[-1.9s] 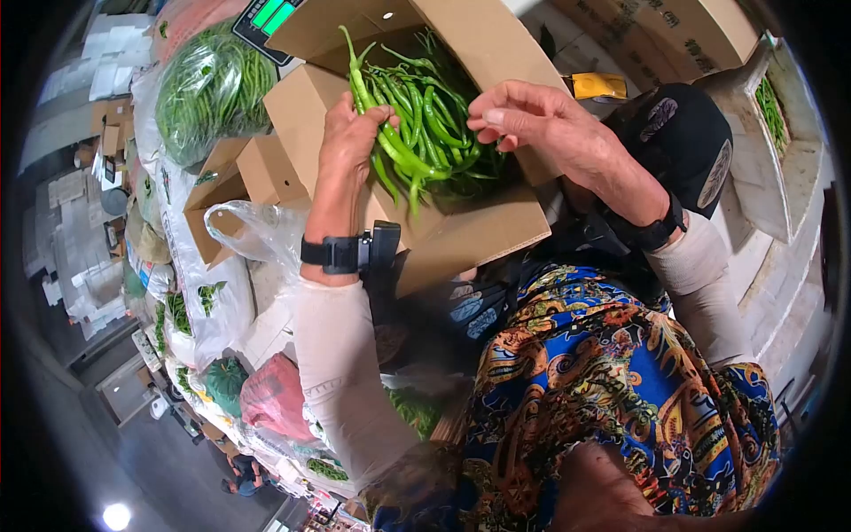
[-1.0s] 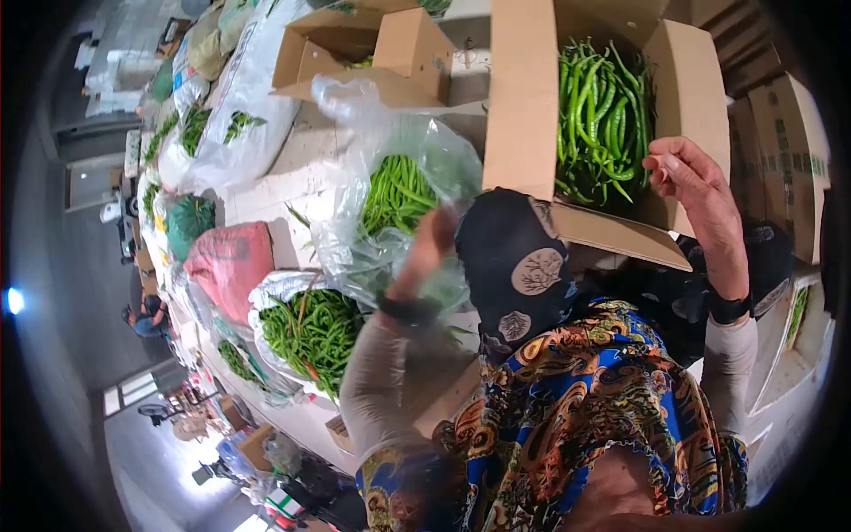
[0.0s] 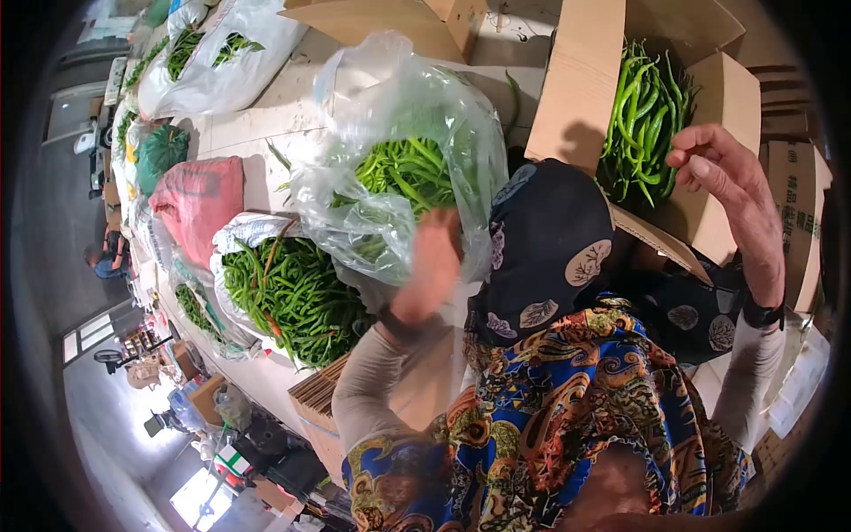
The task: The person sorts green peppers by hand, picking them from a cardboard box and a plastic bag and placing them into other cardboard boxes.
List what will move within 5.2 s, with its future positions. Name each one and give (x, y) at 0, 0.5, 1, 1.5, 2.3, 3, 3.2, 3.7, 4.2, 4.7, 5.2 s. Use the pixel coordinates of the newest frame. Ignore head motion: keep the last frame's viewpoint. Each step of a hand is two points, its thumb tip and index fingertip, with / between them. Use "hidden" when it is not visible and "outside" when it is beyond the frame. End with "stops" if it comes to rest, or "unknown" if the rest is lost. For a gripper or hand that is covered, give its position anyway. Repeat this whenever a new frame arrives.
clear plastic bag of green peppers: (402, 180) (411, 161) (411, 161) (411, 161) (409, 158) (409, 156) (425, 163) (445, 173) (632, 88) stops
bunch of long green peppers: hidden hidden hidden hidden hidden (414, 150) (363, 169) (245, 154) hidden (784, 121) (748, 130)
left hand: (453, 241)/(456, 216) (425, 188)/(439, 161) (412, 194)/(419, 186) (472, 132)/(453, 126) (463, 133)/(451, 123) (442, 162)/(422, 140) (398, 163)/(381, 144) (239, 112)/(227, 105) unknown
right hand: (697, 158)/(682, 145) (674, 172)/(661, 158) (691, 182)/(677, 171) (679, 189)/(667, 178) (686, 191)/(673, 183) (484, 140)/(460, 129) (510, 116)/(491, 108) (541, 114)/(516, 93) (667, 98)/(623, 23) (771, 118)/(750, 74) (777, 112)/(764, 85)

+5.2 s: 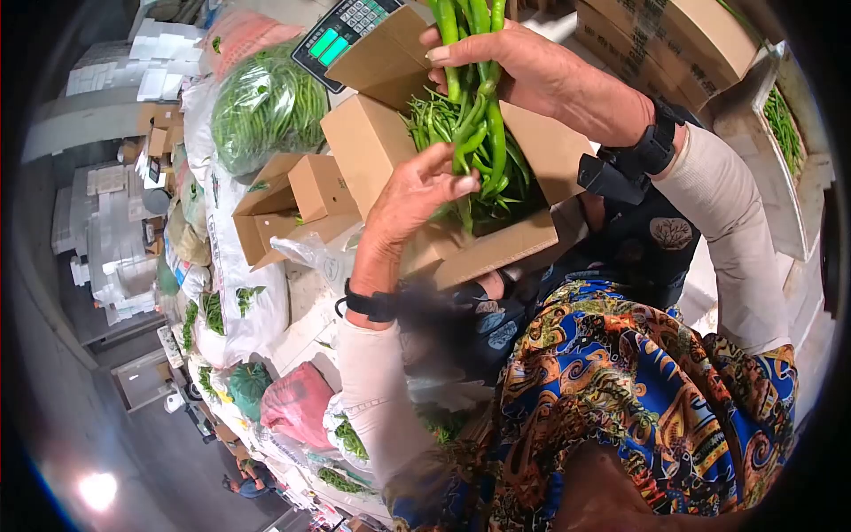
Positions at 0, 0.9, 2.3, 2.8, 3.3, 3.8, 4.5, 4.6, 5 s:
bunch of long green peppers: (476, 86) (546, 89) (507, 114) (525, 116) (568, 140) (486, 96) (436, 177) (432, 181) (428, 182)
curved green pepper: hidden hidden (444, 79) (372, 112) (684, 60) hidden hidden hidden hidden
long green pepper: hidden hidden hidden hidden hidden hidden (735, 3) (721, 11) (657, 92)
left hand: (469, 179)/(460, 143) (328, 133)/(327, 114) (451, 104)/(441, 97) (586, 98)/(569, 84) (686, 45)/(659, 14) (490, 72)/(477, 61) (407, 124)/(414, 112) (404, 125)/(412, 115) (401, 135)/(408, 129)
right hand: (443, 51)/(429, 41) (515, 82)/(490, 68) (493, 134)/(473, 136) (507, 128)/(497, 141) (545, 118)/(532, 116) (542, 146)/(534, 80) (747, 33)/(748, 21) (726, 42)/(728, 30) (653, 115)/(650, 107)

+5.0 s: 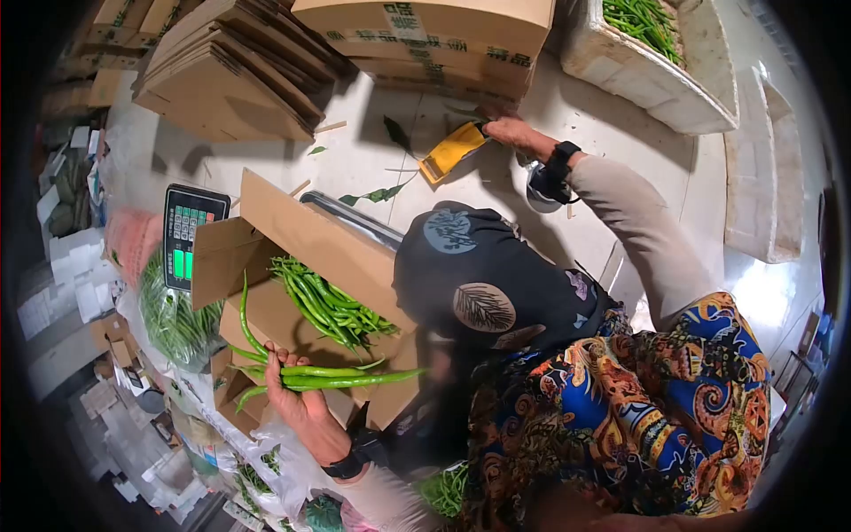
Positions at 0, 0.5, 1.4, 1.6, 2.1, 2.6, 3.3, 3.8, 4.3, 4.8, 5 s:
bunch of long green peppers: (308, 376) (305, 370) (310, 364) (312, 362) (301, 371) (267, 391) (295, 314) (288, 360) (301, 394) (308, 300) (308, 326)
curved green pepper: hidden (471, 125) (524, 105) (627, 55) hidden hidden hidden hidden hidden hidden hidden
long green pepper: (468, 112) (483, 114) (508, 97) (594, 51) hidden hidden hidden hidden hidden hidden hidden
long green pepper: hidden hidden hidden hidden hidden (229, 404) (266, 378) (280, 337) hidden hidden hidden
long green pepper: hidden hidden hidden hidden hidden hidden hidden hidden hidden (276, 360) (288, 337)
long green pepper: hidden hidden hidden hidden hidden hidden hidden (245, 369) (266, 410) (252, 284) (251, 318)
left hand: (266, 357)/(269, 345) (268, 351)/(270, 338) (271, 346)/(272, 334) (271, 344)/(271, 331) (258, 360)/(255, 346) (242, 376)/(235, 346) (258, 380)/(254, 356) (293, 342)/(272, 331) (247, 378)/(246, 351) (260, 360)/(253, 343) (289, 339)/(279, 332)
right hand: (482, 130)/(477, 118) (492, 133)/(494, 123) (536, 125)/(541, 112) (630, 81)/(634, 77) (612, 17)/(623, 6) (314, 431)/(308, 385) (277, 334)/(272, 310) (316, 389)/(300, 362) (332, 426)/(314, 403) (293, 315)/(297, 295) (298, 335)/(302, 322)

